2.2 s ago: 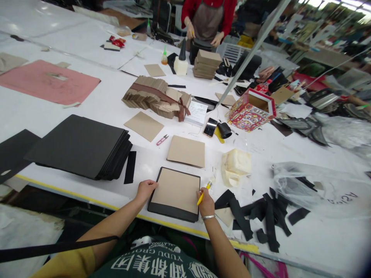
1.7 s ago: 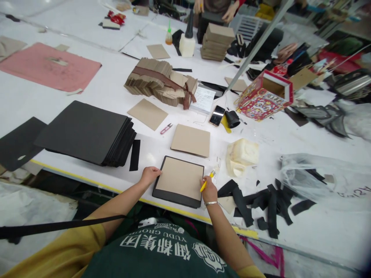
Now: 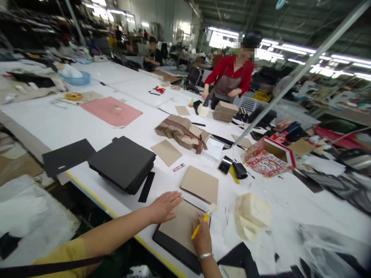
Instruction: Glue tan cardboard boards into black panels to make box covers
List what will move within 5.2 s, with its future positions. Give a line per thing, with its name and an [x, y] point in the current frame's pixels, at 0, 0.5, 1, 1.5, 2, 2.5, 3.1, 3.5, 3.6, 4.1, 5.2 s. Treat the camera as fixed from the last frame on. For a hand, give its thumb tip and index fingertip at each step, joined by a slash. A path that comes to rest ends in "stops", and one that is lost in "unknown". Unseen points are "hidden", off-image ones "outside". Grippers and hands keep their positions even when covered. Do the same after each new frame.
yellow glue brush: [202, 223] [232, 200] [203, 234] [218, 248] [225, 232] [204, 211] [212, 221] [221, 233] [221, 244] [257, 271] [223, 234]
black panel: [122, 161] [119, 158] [145, 187] [150, 224] [154, 226] [170, 242] stops
black fabric strip: hidden hidden hidden hidden hidden hidden hidden hidden hidden [239, 263] [194, 219]
left hand: [172, 213]/[179, 196] [102, 158]/[92, 148] [140, 202]/[137, 197] [135, 221]/[134, 216] [136, 223]/[138, 218] [160, 232]/[160, 221] [173, 239]/[182, 229] [176, 236]/[183, 229] [177, 235]/[182, 230] [179, 235]/[182, 225] [181, 211]/[177, 213]
right hand: [193, 224]/[195, 217] [213, 195]/[223, 190] [193, 231]/[199, 225] [212, 243]/[213, 236] [221, 227]/[221, 219] [203, 206]/[200, 207] [209, 216]/[207, 218] [219, 229]/[215, 225] [218, 240]/[215, 230] [244, 264]/[249, 264] [215, 229]/[218, 228]

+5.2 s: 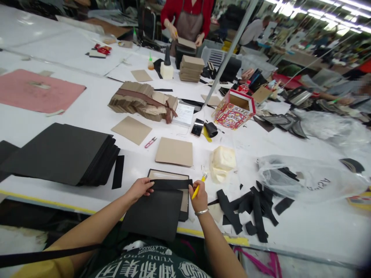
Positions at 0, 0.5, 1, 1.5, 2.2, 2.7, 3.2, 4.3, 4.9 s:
yellow glue brush: [198, 188] [189, 183] [190, 182] [190, 180] [193, 198] [194, 191] [195, 183] [193, 141] [196, 174]
black panel: [154, 214] [154, 214] [154, 214] [154, 214] [155, 210] [165, 196] [165, 197] [164, 207] [164, 207]
black fabric strip: [170, 185] [168, 177] [169, 176] [168, 176] [169, 177] hidden hidden hidden hidden
left hand: [157, 183]/[154, 185] [154, 173]/[150, 178] [155, 173]/[150, 178] [155, 173]/[150, 179] [139, 192]/[134, 193] [146, 190]/[142, 195] [147, 179]/[143, 181] [177, 173]/[179, 163] [177, 164]/[180, 158]
right hand: [192, 186]/[194, 184] [185, 181]/[187, 178] [186, 181]/[187, 178] [186, 181]/[187, 178] [187, 195]/[189, 192] [187, 189]/[191, 186] [189, 178]/[193, 174] [191, 138]/[189, 141] [193, 171]/[192, 168]

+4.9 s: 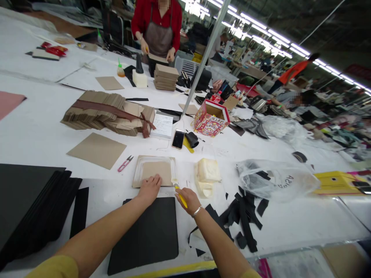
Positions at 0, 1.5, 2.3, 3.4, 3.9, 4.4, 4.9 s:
yellow glue brush: [181, 197] [188, 232] [179, 230] [177, 224] stops
tan cardboard board: [155, 171] [147, 223] [144, 228] stops
left hand: [158, 187]/[162, 179] [109, 234]/[111, 233] [113, 242]/[113, 247] stops
right hand: [177, 194]/[175, 190] [179, 231]/[181, 230] [173, 230]/[173, 228] [173, 227]/[172, 227] stops

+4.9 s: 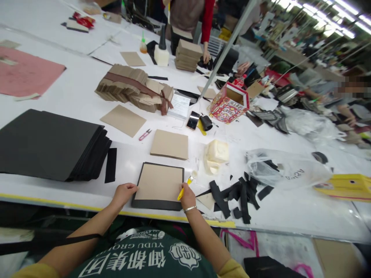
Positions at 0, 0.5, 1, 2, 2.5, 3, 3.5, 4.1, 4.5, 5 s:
yellow glue brush: [185, 188] [188, 183] [181, 176] [194, 176] [221, 198] [203, 187] [184, 181] [186, 170] [184, 169] [183, 169]
black fabric strip: hidden hidden hidden hidden [213, 193] [194, 195] [163, 182] [164, 169] stops
left hand: [138, 187]/[137, 190] [139, 184]/[139, 179] [158, 192]/[162, 180] [157, 199]/[164, 190] [158, 199]/[164, 190] [175, 191]/[174, 174] [150, 178]/[147, 182] [146, 168]/[144, 174] stops
right hand: [182, 188]/[181, 188] [182, 186]/[184, 182] [175, 176]/[176, 170] [190, 173]/[188, 175] [215, 199]/[216, 195] [194, 192]/[197, 187] [177, 188]/[180, 182] [180, 171]/[182, 168] stops

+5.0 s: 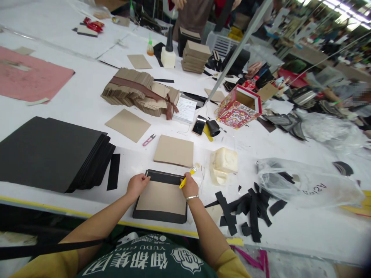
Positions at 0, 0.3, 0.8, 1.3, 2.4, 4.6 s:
yellow glue brush: [187, 179] [184, 180] [192, 195] [185, 198] [178, 208] [217, 173]
black panel: [46, 152] [46, 152] [46, 152] [46, 152] [88, 169] [162, 197]
left hand: [150, 176]/[146, 183] [154, 183]/[155, 176] [144, 192]/[142, 178] [147, 187]/[148, 178] [68, 200]/[81, 200] [178, 173]/[179, 163]
right hand: [183, 180]/[184, 177] [176, 182]/[177, 176] [187, 196]/[186, 189] [181, 197]/[184, 193] [164, 212]/[173, 201] [213, 170]/[211, 171]

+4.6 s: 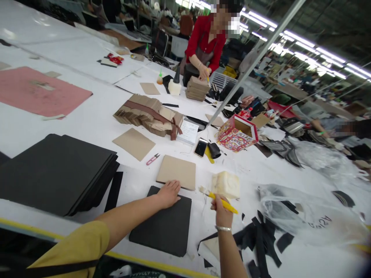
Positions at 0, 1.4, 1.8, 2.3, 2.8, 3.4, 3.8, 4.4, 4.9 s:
yellow glue brush: [220, 201] hidden [212, 191] [213, 177] [225, 181] [204, 201] [212, 222] [197, 227] [195, 226]
tan cardboard board: [177, 171] [177, 171] [177, 173] [174, 173] [176, 171] [171, 174] [170, 205] [164, 217] [164, 214]
left hand: [180, 198]/[181, 186] [177, 185]/[180, 180] [178, 185]/[179, 180] [173, 185]/[175, 186] [172, 181]/[175, 182] [169, 195]/[164, 187] [140, 205]/[142, 204] [142, 212]/[140, 217] [142, 211]/[139, 217]

